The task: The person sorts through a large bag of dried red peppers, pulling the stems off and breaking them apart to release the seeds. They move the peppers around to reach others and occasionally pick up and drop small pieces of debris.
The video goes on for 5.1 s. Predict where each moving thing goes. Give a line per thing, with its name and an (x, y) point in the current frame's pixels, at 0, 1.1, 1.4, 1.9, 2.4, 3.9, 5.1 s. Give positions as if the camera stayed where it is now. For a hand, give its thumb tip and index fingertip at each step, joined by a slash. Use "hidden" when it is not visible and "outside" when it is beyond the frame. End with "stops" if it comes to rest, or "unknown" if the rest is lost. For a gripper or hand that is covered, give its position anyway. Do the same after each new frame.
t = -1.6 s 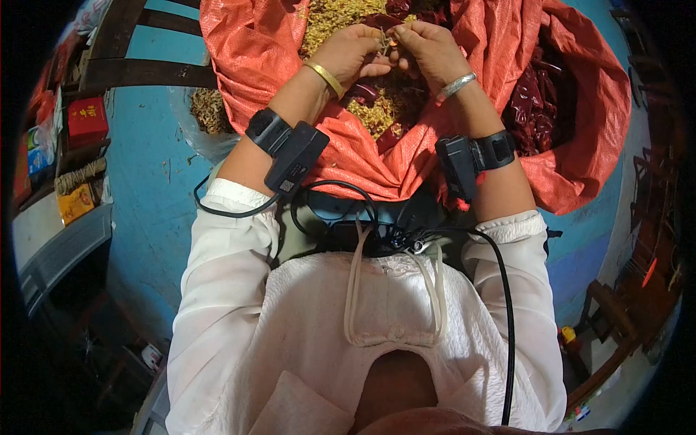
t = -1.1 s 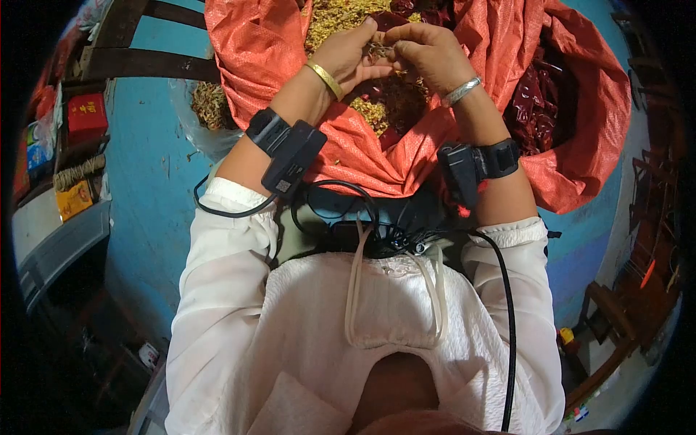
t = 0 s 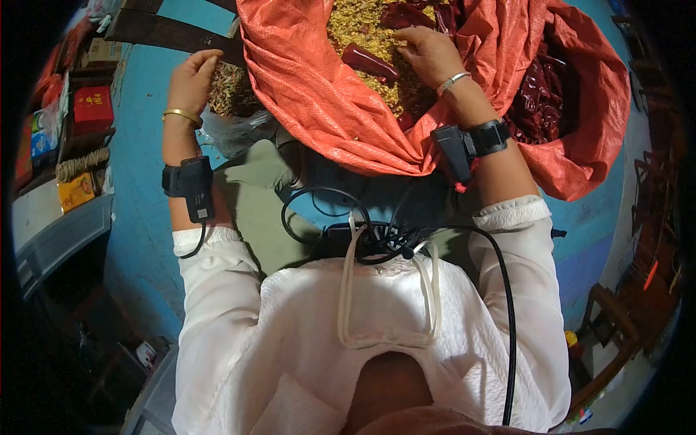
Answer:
long dried red pepper: (370, 63) (370, 63) (370, 63) (364, 25) (368, 17) hidden (365, 29)
left hand: (218, 55)/(224, 54) (348, 26)/(345, 23) (365, 33)/(362, 22) (348, 42)/(345, 28) (363, 27)/(346, 22) (370, 42)/(369, 39) (366, 63)/(361, 57)
right hand: (401, 47)/(400, 39) (430, 81)/(432, 74) (418, 55)/(416, 48) (397, 58)/(396, 54) (400, 37)/(398, 25) (420, 56)/(424, 52) (430, 36)/(431, 38)

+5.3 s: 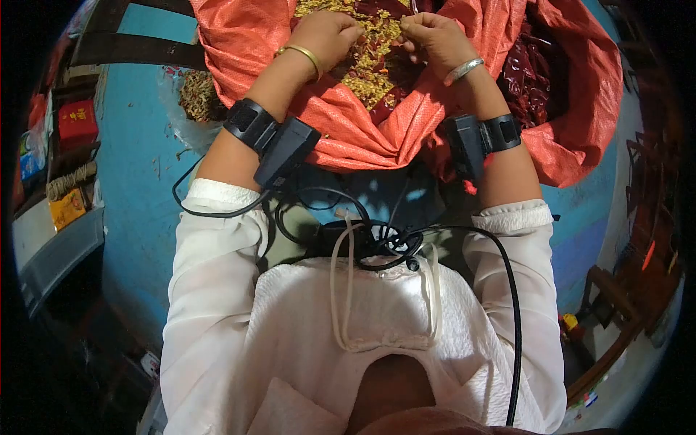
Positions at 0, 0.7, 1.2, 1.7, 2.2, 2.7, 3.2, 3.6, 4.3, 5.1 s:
small bunch of pepper stems: hidden hidden hidden hidden hidden hidden (306, 19) (298, 23) (362, 26) hidden
left hand: (359, 31)/(356, 31) (333, 5)/(342, 20) (353, 46)/(346, 42) (340, 42)/(336, 39) (347, 54)/(351, 44) (368, 47)/(363, 44) outside outside/(315, 5) (367, 19)/(368, 25) (181, 78)/(173, 79)
right hand: (401, 23)/(399, 31) (384, 46)/(383, 43) (386, 54)/(387, 44) (398, 43)/(397, 39) (363, 65)/(371, 58) (371, 46)/(371, 45) (364, 46)/(363, 35) (354, 41)/(355, 37) (390, 37)/(386, 32) (364, 48)/(357, 40)

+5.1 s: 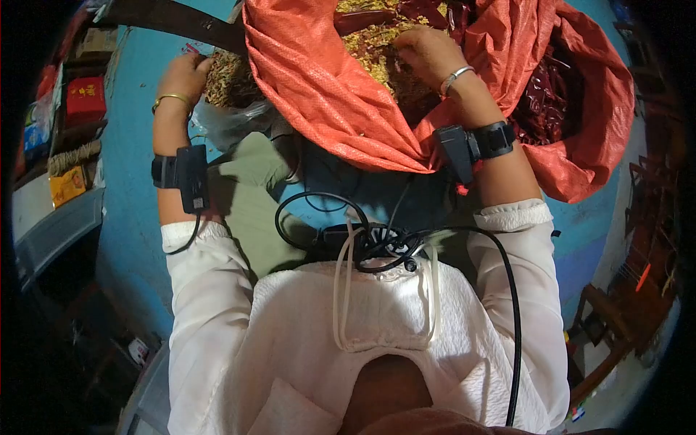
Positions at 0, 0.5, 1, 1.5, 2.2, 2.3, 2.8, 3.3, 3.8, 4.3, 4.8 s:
wide dried red pepper piece: hidden hidden hidden hidden hidden hidden hidden (414, 41) (404, 43) (422, 55) (422, 55)
left hand: (211, 57)/(201, 57) (382, 37)/(376, 28) (398, 41)/(388, 36) (387, 45)/(377, 39) (372, 33)/(367, 26) (371, 30)/(366, 22) (391, 43)/(386, 36) (368, 39)/(368, 36) (370, 31)/(364, 25) (396, 56)/(405, 46) (384, 35)/(378, 27)
right hand: (404, 52)/(397, 43) (432, 73)/(429, 66) (448, 87)/(442, 82) (411, 67)/(406, 62) (414, 45)/(399, 29) (420, 56)/(406, 39) (446, 70)/(437, 58) (446, 37)/(447, 20) (420, 48)/(425, 40) (454, 49)/(450, 44) (429, 36)/(437, 34)

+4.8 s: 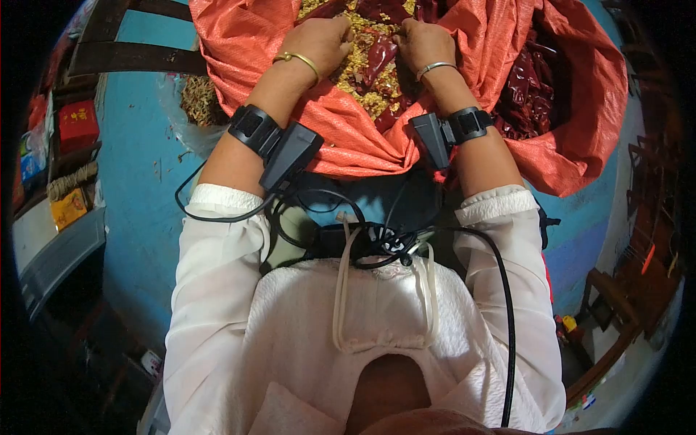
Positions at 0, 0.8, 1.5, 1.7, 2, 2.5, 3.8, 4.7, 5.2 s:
left hand: (346, 41)/(340, 34) (369, 48)/(364, 48) (361, 42)/(358, 43) (343, 44)/(339, 36) (323, 49)/(324, 40) (187, 78)/(187, 71) (348, 18)/(348, 16) (339, 0)/outside (337, 10)/(333, 5)
right hand: (396, 35)/(406, 32) (393, 42)/(390, 44) (369, 31)/(363, 32) (361, 32)/(354, 26) (352, 29)/(340, 21) (374, 24)/(369, 11) (395, 56)/(402, 53) (387, 27)/(396, 13) (386, 31)/(393, 22)

